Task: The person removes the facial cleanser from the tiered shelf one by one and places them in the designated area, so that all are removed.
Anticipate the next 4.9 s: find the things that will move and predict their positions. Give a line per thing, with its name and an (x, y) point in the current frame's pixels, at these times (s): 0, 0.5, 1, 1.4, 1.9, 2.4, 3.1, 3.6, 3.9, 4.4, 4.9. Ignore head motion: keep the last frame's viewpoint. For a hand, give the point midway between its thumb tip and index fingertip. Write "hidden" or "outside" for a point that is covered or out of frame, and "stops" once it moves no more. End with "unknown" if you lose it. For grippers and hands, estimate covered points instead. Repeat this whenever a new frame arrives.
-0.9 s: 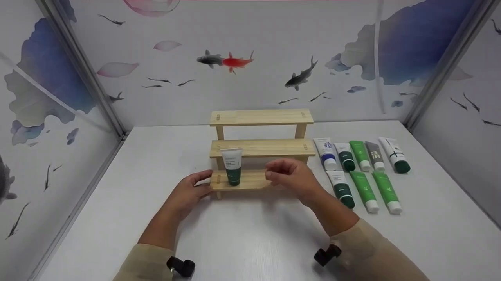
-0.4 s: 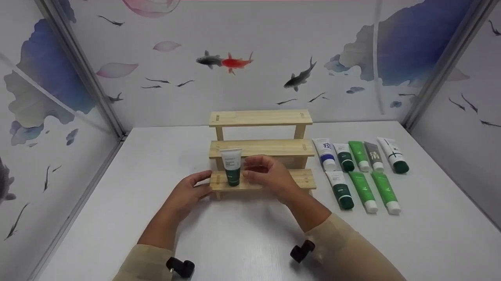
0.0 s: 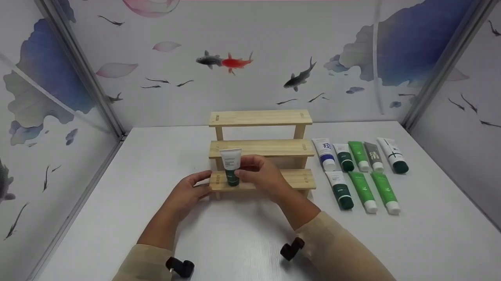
white and dark green facial cleanser tube: (232, 166) (232, 167) (236, 165) (253, 162) (293, 158) (335, 158) (395, 160) (410, 171) (410, 180) (407, 186) (403, 190)
right hand: (240, 169) (238, 169) (243, 167) (260, 163) (298, 159) (339, 158) (398, 162) (413, 171) (412, 178) (408, 183) (408, 185)

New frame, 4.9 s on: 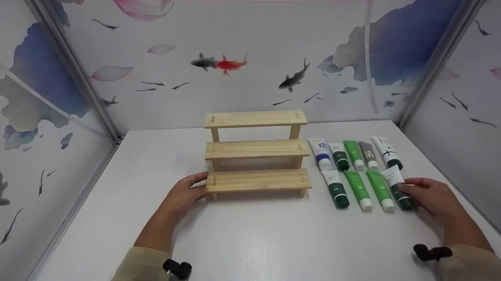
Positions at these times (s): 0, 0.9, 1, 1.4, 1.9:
right hand: (402, 183) (411, 177) (410, 175) (396, 169) (361, 159)

